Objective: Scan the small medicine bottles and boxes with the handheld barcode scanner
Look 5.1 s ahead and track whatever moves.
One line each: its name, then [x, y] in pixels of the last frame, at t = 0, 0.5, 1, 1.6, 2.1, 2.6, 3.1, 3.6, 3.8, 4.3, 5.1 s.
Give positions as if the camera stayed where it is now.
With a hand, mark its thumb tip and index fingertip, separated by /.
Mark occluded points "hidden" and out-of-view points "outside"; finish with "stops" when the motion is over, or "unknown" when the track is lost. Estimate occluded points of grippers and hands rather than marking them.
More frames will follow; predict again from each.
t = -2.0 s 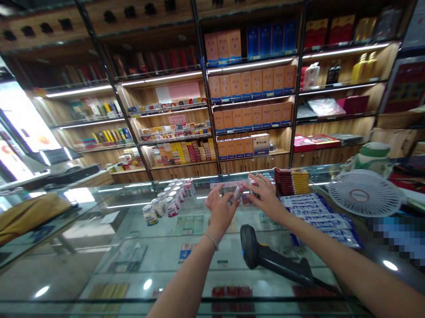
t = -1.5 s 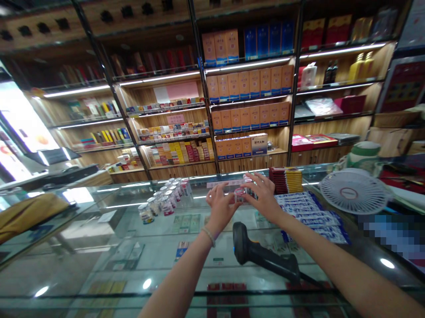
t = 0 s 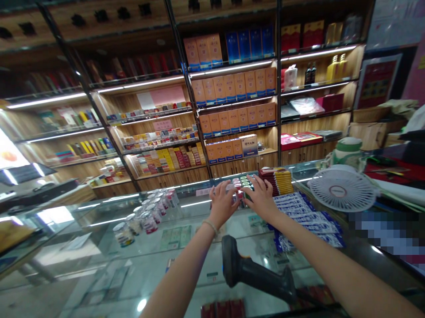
small pink and white box: hidden hidden hidden hidden hidden hidden [166, 206] [166, 206] [166, 206] [165, 202] [191, 192]
left hand: [238, 201]/[237, 192] [238, 197]/[237, 190] [238, 197]/[237, 187] [232, 201]/[229, 184] [210, 213]/[210, 197] [173, 193]/[173, 182] [158, 198]/[160, 190] [160, 206]/[166, 200] [161, 207]/[166, 202] [163, 206]/[164, 204] [193, 194]/[190, 189]
right hand: [245, 197]/[242, 190] [247, 194]/[245, 184] [246, 194]/[246, 186] [241, 200]/[240, 184] [236, 209]/[231, 195] [212, 197]/[207, 185] [178, 197]/[174, 186] [175, 207]/[169, 196] [173, 206]/[168, 199] [168, 205]/[169, 202] [195, 191]/[198, 186]

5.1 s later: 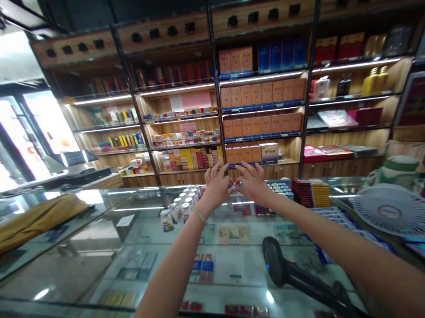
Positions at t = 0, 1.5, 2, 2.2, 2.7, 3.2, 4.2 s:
black handheld barcode scanner: [300, 276] [300, 276] [300, 276] [300, 276] [300, 276] [287, 267] [300, 246]
small pink and white box: [234, 187] [273, 205] [273, 201] [275, 204] [268, 203] [265, 204] [263, 200]
left hand: [233, 190]/[231, 185] [268, 210]/[268, 203] [263, 207]/[261, 201] [265, 208]/[263, 202] [259, 208]/[259, 203] [259, 208]/[258, 202] [254, 205]/[253, 199]
right hand: [237, 188]/[237, 183] [281, 205]/[279, 201] [286, 202]/[284, 197] [286, 205]/[284, 199] [286, 204]/[280, 193] [283, 279]/[286, 250] [301, 259]/[292, 236]

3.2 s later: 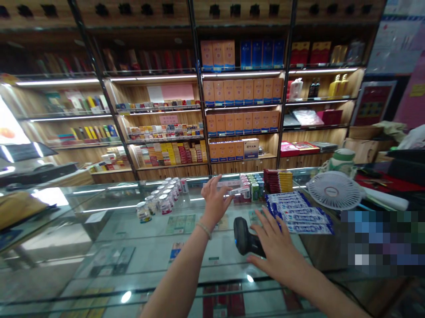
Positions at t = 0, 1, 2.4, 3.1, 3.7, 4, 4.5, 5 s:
black handheld barcode scanner: [255, 245] [263, 225] [253, 237] [258, 249] stops
small pink and white box: [236, 192] [234, 188] [233, 187] [233, 188] [233, 184] [232, 185] [237, 188] [246, 189]
left hand: [231, 196]/[230, 191] [227, 193]/[226, 188] [227, 193]/[227, 188] [227, 193]/[227, 188] [227, 192]/[226, 187] [228, 193]/[226, 189] [236, 196]/[233, 193] [248, 198]/[244, 191]
right hand: [247, 252]/[251, 229] [259, 232]/[254, 215] [250, 241]/[249, 226] [251, 235]/[248, 221] [247, 190]/[242, 180] [245, 188]/[240, 179] [248, 184]/[244, 183] [251, 181]/[249, 181]

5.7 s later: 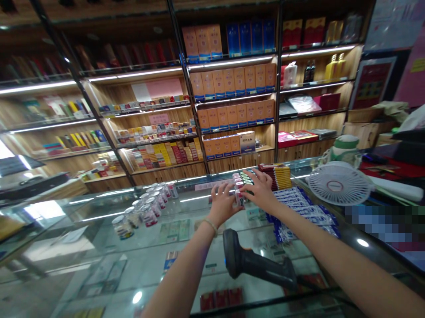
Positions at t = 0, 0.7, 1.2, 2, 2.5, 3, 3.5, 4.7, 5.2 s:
small pink and white box: [173, 190] [173, 190] [173, 190] [173, 190] [173, 190] [173, 190] [172, 196] [183, 201] [190, 200]
left hand: [243, 208]/[238, 199] [238, 199]/[237, 189] [238, 196]/[237, 186] [228, 199]/[226, 182] [181, 189]/[179, 177] [155, 183]/[155, 173] [159, 193]/[163, 186] [176, 205]/[175, 202] [181, 203]/[180, 201]
right hand: [241, 192]/[242, 192] [245, 193]/[242, 190] [246, 194]/[242, 186] [243, 196]/[240, 180] [219, 191]/[215, 178] [187, 187]/[184, 175] [170, 194]/[171, 184] [180, 206]/[181, 202] [185, 205]/[186, 201]

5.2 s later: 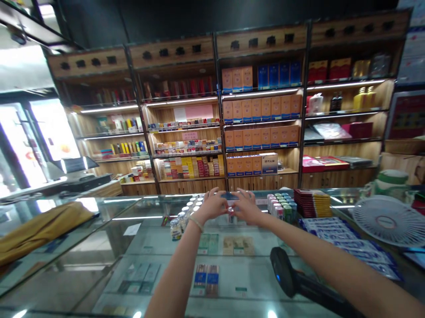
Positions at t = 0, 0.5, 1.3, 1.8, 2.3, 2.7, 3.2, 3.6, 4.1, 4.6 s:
black handheld barcode scanner: [309, 287] [309, 287] [309, 287] [309, 287] [292, 276] [294, 255] [300, 236] [297, 240] [298, 233] [291, 250]
small pink and white box: [232, 210] [250, 203] [274, 208] [266, 210] [265, 209] [261, 207] [252, 205] stops
left hand: [229, 212]/[227, 210] [251, 215]/[249, 207] [271, 212]/[268, 207] [265, 214]/[262, 210] [261, 215]/[260, 209] [256, 213]/[255, 208] [249, 210]/[248, 206] stops
right hand: [232, 214]/[231, 210] [258, 202]/[256, 198] [289, 208]/[285, 203] [291, 230]/[286, 212] [296, 299]/[292, 266] [298, 267]/[290, 251] [294, 235]/[284, 230] [294, 251]/[284, 236] [295, 243]/[289, 233] [292, 259]/[283, 243]

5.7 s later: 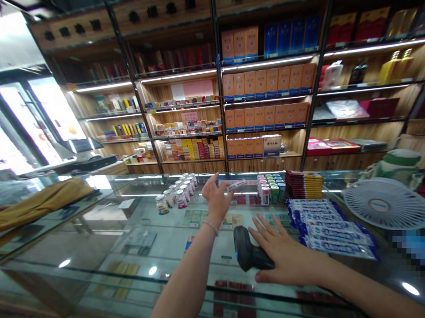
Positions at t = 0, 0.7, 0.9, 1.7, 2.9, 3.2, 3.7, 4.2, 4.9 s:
small pink and white box: [236, 185] [233, 183] [237, 184] [244, 191] [261, 202] [263, 204] [264, 202] [269, 199] [269, 197]
left hand: [232, 191]/[230, 187] [229, 189]/[227, 185] [233, 190]/[231, 185] [245, 199]/[241, 197] [262, 213]/[260, 210] [262, 213]/[260, 206] [260, 204]/[259, 195] [264, 201]/[264, 191] [261, 199]/[260, 183]
right hand: [256, 283]/[247, 230] [250, 195]/[248, 181] [249, 192]/[246, 180] [251, 184]/[248, 185] [266, 198]/[265, 198] [267, 199]/[266, 198] [268, 200]/[267, 198] [273, 195]/[271, 193] [274, 195]/[272, 188]

